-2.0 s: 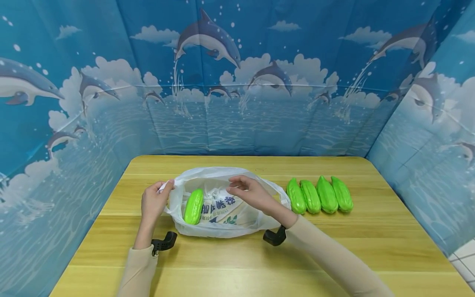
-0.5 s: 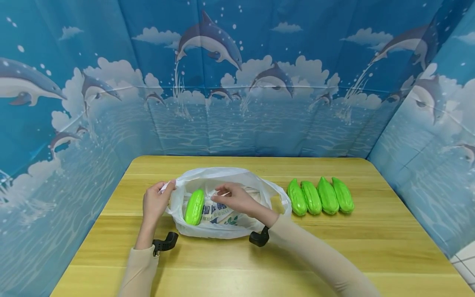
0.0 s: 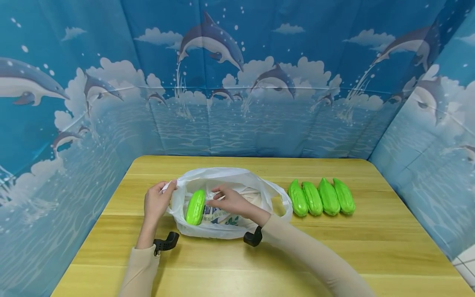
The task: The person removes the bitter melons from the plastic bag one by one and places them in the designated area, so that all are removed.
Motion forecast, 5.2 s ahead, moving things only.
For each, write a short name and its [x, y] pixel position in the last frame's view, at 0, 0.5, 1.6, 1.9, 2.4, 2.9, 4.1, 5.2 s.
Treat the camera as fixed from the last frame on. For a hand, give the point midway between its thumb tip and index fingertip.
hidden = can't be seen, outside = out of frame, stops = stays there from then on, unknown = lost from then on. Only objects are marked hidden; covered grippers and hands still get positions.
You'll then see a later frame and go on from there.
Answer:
green bitter melon: [195, 207] [195, 207] [195, 207] [195, 207] [195, 207] [196, 207] [197, 207] [208, 204]
right hand: [217, 197] [212, 198] [207, 196] [207, 196] [206, 196] [206, 196] [206, 198] [216, 194]

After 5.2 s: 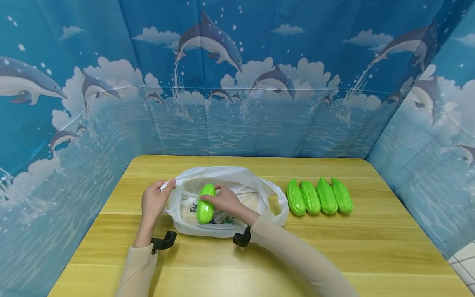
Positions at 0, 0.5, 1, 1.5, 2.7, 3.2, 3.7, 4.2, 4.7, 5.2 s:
green bitter melon: [206, 204] [218, 203] [227, 202] [237, 197] [262, 190] [274, 188] [285, 185] [296, 183] [307, 183] [315, 182]
right hand: [214, 194] [224, 192] [232, 190] [242, 186] [269, 178] [281, 176] [293, 174] [306, 171] [317, 171] [326, 171]

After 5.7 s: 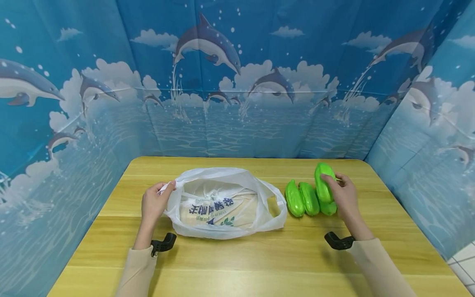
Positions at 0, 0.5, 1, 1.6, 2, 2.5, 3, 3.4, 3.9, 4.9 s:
green bitter melon: [325, 183] [340, 184] [353, 187] [360, 191] [360, 194] [359, 196] [358, 197] stops
right hand: [337, 172] [350, 174] [364, 180] [372, 184] [372, 187] [371, 189] [370, 190] stops

